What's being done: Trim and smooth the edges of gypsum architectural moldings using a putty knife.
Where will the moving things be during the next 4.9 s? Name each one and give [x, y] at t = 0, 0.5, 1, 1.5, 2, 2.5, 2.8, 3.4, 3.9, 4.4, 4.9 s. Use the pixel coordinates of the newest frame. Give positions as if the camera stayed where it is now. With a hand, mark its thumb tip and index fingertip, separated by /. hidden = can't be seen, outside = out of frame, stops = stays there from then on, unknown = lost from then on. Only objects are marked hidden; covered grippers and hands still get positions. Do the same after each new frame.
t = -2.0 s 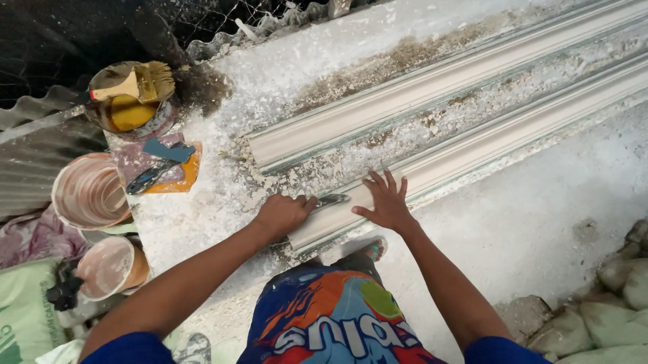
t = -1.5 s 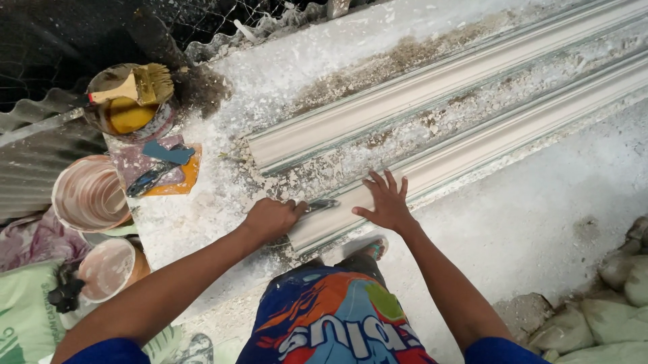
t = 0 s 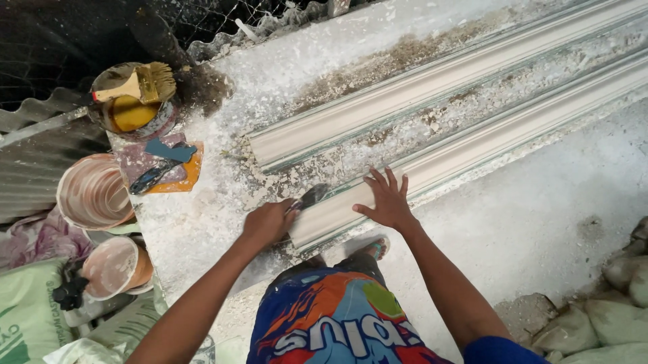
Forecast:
putty knife with dark metal blade: [307, 199] [324, 191] [327, 191] [337, 191] [332, 200] [329, 198] [318, 206] [347, 196] [336, 204] [346, 196] [361, 195]
left hand: [293, 215]/[293, 206] [314, 205]/[311, 197] [317, 205]/[315, 198] [322, 206]/[324, 196] [308, 214]/[319, 203] [303, 213]/[316, 202] [291, 215]/[305, 204] [319, 207]/[331, 197] [310, 213]/[322, 204] [324, 207]/[334, 198] [333, 204]/[345, 194]
right hand: [352, 209]/[365, 180] [351, 209]/[364, 180] [351, 209]/[364, 181] [351, 211]/[366, 181] [351, 212]/[366, 181] [364, 209]/[365, 181] [369, 207]/[368, 179] [371, 208]/[369, 182] stops

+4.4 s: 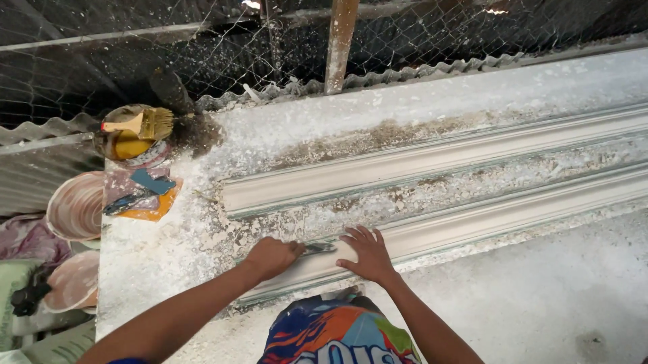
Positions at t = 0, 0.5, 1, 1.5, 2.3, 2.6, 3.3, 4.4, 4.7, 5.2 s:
putty knife with dark metal blade: [313, 248] [328, 249] [303, 248] [304, 240] [291, 242] [328, 236] [319, 248] [343, 237] [334, 235] [338, 233]
left hand: [289, 254]/[301, 247] [299, 253]/[313, 245] [280, 255]/[289, 247] [288, 248]/[288, 243] [281, 251]/[281, 248] [313, 244]/[315, 238] [297, 254]/[309, 245] [320, 245]/[328, 239] [322, 248]/[323, 240] [328, 245]/[328, 239]
right hand: [336, 265]/[340, 240] [339, 264]/[344, 237] [346, 263]/[351, 235] [348, 260]/[353, 234] [357, 258]/[366, 231] [361, 257]/[371, 229] stops

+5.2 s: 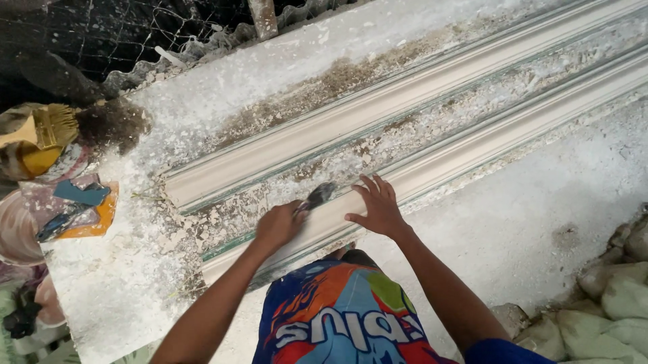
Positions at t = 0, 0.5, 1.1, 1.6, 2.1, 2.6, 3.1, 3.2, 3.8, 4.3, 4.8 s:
putty knife with dark metal blade: [313, 199] [320, 211] [343, 202] [339, 206] [353, 201] [316, 204] [360, 184] [348, 189] [343, 186] [354, 179] [336, 197]
left hand: [303, 216]/[304, 207] [295, 228]/[310, 213] [315, 213]/[326, 205] [320, 211]/[332, 202] [330, 205]/[338, 201] [302, 214]/[304, 208] [351, 196]/[349, 188] [339, 203]/[337, 194] [332, 193]/[330, 191] [342, 188]/[339, 184] [310, 211]/[325, 201]
right hand: [344, 219]/[353, 187] [370, 211]/[379, 180] [370, 212]/[378, 181] [370, 212]/[378, 181] [372, 214]/[380, 183] [371, 211]/[379, 180] [371, 210]/[380, 180] [370, 210]/[378, 180] [365, 213]/[372, 181] [392, 195]/[390, 164] [390, 198]/[389, 168]

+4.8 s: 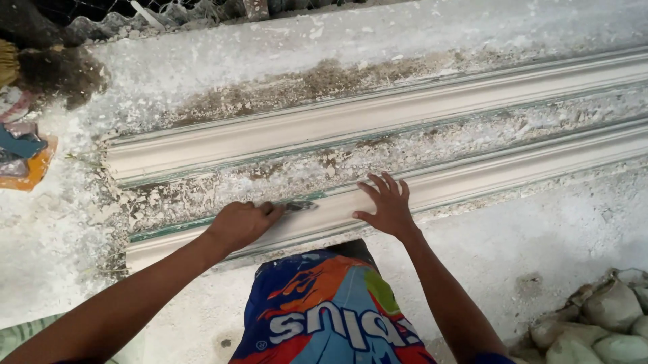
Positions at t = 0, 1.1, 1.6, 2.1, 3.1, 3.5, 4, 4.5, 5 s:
putty knife with dark metal blade: [293, 206] [322, 196] [301, 201] [306, 203] [337, 193] [346, 189] [341, 193] [331, 204] [302, 197]
left hand: [262, 217]/[281, 209] [295, 203]/[306, 196] [274, 207]/[286, 201] [281, 207]/[291, 201] [306, 199]/[318, 193] [317, 196]/[326, 190] [317, 201]/[325, 195] [314, 202]/[316, 194] [288, 211]/[288, 203]

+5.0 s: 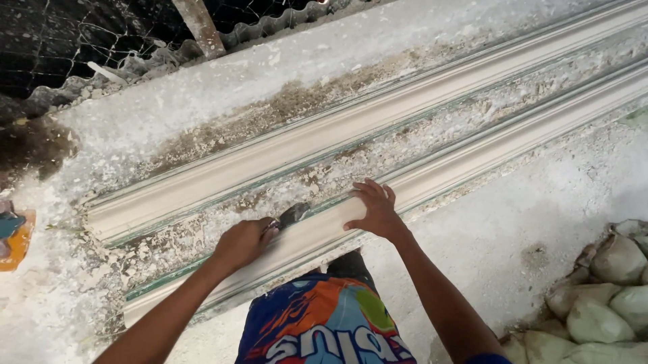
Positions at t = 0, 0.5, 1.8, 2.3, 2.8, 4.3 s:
putty knife with dark metal blade: [287, 218] [284, 221] [336, 216] [340, 216] [345, 214] [313, 218]
left hand: [275, 234]/[274, 226] [273, 235]/[274, 229] [314, 231]/[324, 218] [321, 227]/[329, 219] [323, 224]/[328, 223] [305, 229]/[301, 222]
right hand: [342, 229]/[348, 195] [342, 230]/[349, 196] [384, 211]/[408, 177] [385, 210]/[409, 177] stops

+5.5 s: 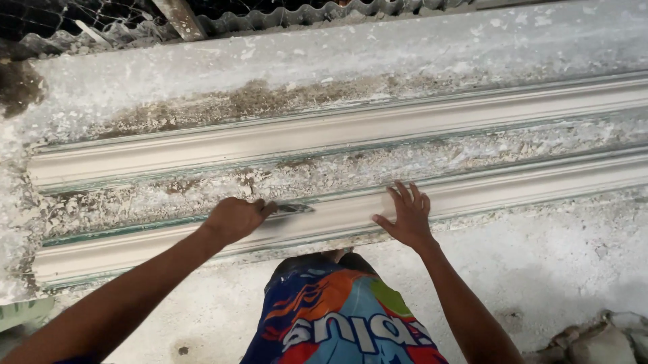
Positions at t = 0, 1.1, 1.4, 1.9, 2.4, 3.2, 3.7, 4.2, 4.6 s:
putty knife with dark metal blade: [285, 209] [287, 201] [311, 201] [308, 199] [307, 203] [331, 199] [335, 197] [291, 199] [332, 193]
left hand: [252, 213]/[272, 204] [251, 202]/[273, 195] [275, 204]/[294, 197] [277, 203]/[293, 198] [281, 202]/[296, 198] [303, 201]/[316, 198] [308, 204]/[318, 201] [275, 208]/[282, 200] [312, 203]/[318, 194]
right hand: [373, 216]/[388, 187] [329, 218]/[335, 192] [327, 221]/[335, 194] [329, 223]/[338, 195] [330, 221]/[340, 192] [343, 220]/[354, 193] [350, 221]/[362, 194] [356, 218]/[367, 192] [360, 216]/[370, 193]

